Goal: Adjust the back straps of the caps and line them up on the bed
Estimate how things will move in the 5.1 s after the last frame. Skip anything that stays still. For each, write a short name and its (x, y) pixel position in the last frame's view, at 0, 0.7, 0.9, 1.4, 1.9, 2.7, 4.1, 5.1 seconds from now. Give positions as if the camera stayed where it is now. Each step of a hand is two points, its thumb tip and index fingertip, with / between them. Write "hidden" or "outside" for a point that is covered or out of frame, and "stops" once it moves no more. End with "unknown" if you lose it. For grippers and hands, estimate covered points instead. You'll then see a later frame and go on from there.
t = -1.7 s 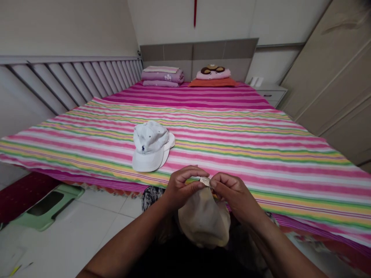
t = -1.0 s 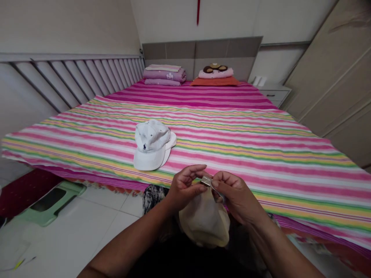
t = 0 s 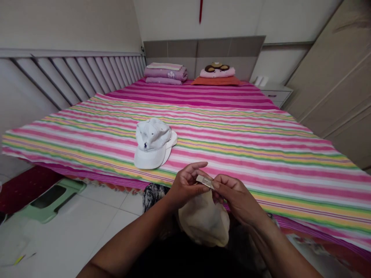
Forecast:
beige baseball cap: (204, 217) (203, 218) (203, 217) (202, 217) (199, 215) (199, 216) (219, 185) (218, 172)
left hand: (208, 189)/(205, 163) (200, 178)/(200, 174) (199, 176)/(198, 171) (195, 170)/(197, 176) (200, 181)/(196, 185) (201, 182)/(198, 178) (194, 167)/(199, 158) (195, 166)/(195, 160)
right hand: (213, 182)/(217, 192) (207, 189)/(206, 183) (209, 189)/(209, 185) (209, 191)/(207, 187) (217, 178)/(210, 190) (218, 182)/(220, 194) (237, 153)/(233, 157) (226, 201)/(227, 197)

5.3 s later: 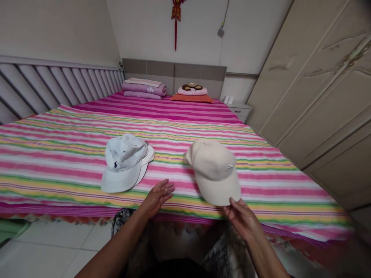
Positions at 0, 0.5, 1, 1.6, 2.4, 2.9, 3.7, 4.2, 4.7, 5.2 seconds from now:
beige baseball cap: (214, 170) (241, 168) (243, 169) (240, 173) stops
pale blue baseball cap with dark logo: (124, 161) (124, 161) (124, 161) (122, 162) (176, 187) (183, 210) (187, 234) (184, 238) (178, 244) (177, 246)
left hand: (169, 188)/(169, 181) (170, 190)/(169, 184) (150, 192)/(151, 187) (113, 189)/(110, 190) (165, 234)/(170, 216) (155, 187)/(165, 189) (171, 203)/(176, 201) (176, 194)/(177, 197) (176, 196)/(179, 199) (177, 202)/(181, 200)
right hand: (229, 198)/(231, 190) (249, 187)/(255, 187) (252, 193)/(255, 193) (208, 209)/(209, 208) (204, 174)/(193, 174) (208, 195)/(199, 194) (218, 213)/(215, 216) (224, 207)/(220, 211) (214, 204)/(208, 200) (204, 205)/(201, 201)

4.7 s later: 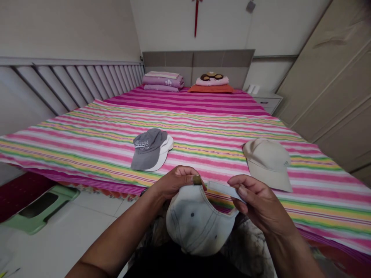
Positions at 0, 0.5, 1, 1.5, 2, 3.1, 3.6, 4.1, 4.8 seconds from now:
left hand: (198, 178)/(200, 181) (199, 182)/(203, 182) (201, 185)/(206, 185) (205, 187)/(210, 188) (205, 188)/(211, 188) (206, 193)/(205, 185) (206, 195)/(204, 184) stops
right hand: (237, 187)/(230, 184) (226, 188)/(222, 185) (222, 190)/(220, 190) (217, 192)/(218, 197) (217, 194)/(219, 200) (217, 186)/(219, 193) (215, 185)/(218, 193) (212, 187)/(215, 195) (209, 189)/(210, 197)

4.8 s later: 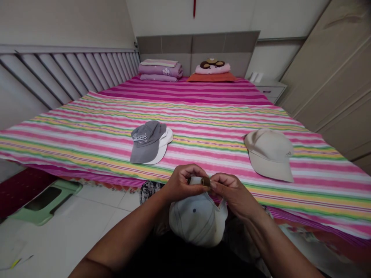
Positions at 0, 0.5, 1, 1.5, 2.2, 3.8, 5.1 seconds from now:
pale blue baseball cap with dark logo: (198, 215) (196, 213) (196, 214) (196, 215) (196, 215) (200, 211) (215, 198)
left hand: (208, 189)/(206, 179) (204, 185)/(202, 175) (205, 186)/(202, 176) (206, 188)/(205, 178) (203, 177)/(201, 182) (208, 181)/(203, 185) unknown
right hand: (210, 182)/(211, 189) (210, 179)/(210, 184) (207, 180)/(209, 185) (209, 181)/(212, 187) (200, 189)/(201, 183) (211, 175)/(211, 175) (265, 175)/(241, 182)

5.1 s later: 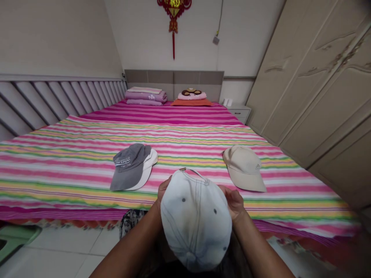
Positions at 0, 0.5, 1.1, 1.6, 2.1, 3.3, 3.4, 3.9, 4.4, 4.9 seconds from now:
pale blue baseball cap with dark logo: (196, 219) (201, 216) (205, 214) (198, 210) (198, 196) (216, 159) (214, 163) (213, 165) (210, 167) (210, 167)

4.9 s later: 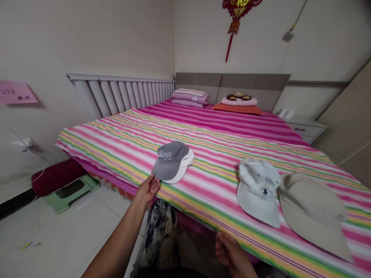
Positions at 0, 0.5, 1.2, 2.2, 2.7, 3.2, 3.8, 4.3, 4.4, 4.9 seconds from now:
gray baseball cap with white lettering: (170, 159) (168, 155) (214, 217) (218, 244) (219, 251) (223, 259) (220, 264) stops
left hand: (153, 176)/(153, 177) (158, 168)/(156, 164) (190, 230)/(195, 224) (200, 203)/(203, 202) (211, 211)/(213, 209) (222, 218)/(222, 217) (223, 221)/(224, 217) stops
right hand: (215, 230)/(218, 238) (213, 233)/(216, 241) (242, 200)/(226, 200) (258, 242)/(246, 229) (262, 253)/(254, 247) (256, 232)/(246, 226) (233, 227)/(233, 239) (229, 227)/(231, 239) (229, 228)/(229, 239) (233, 223)/(230, 234)

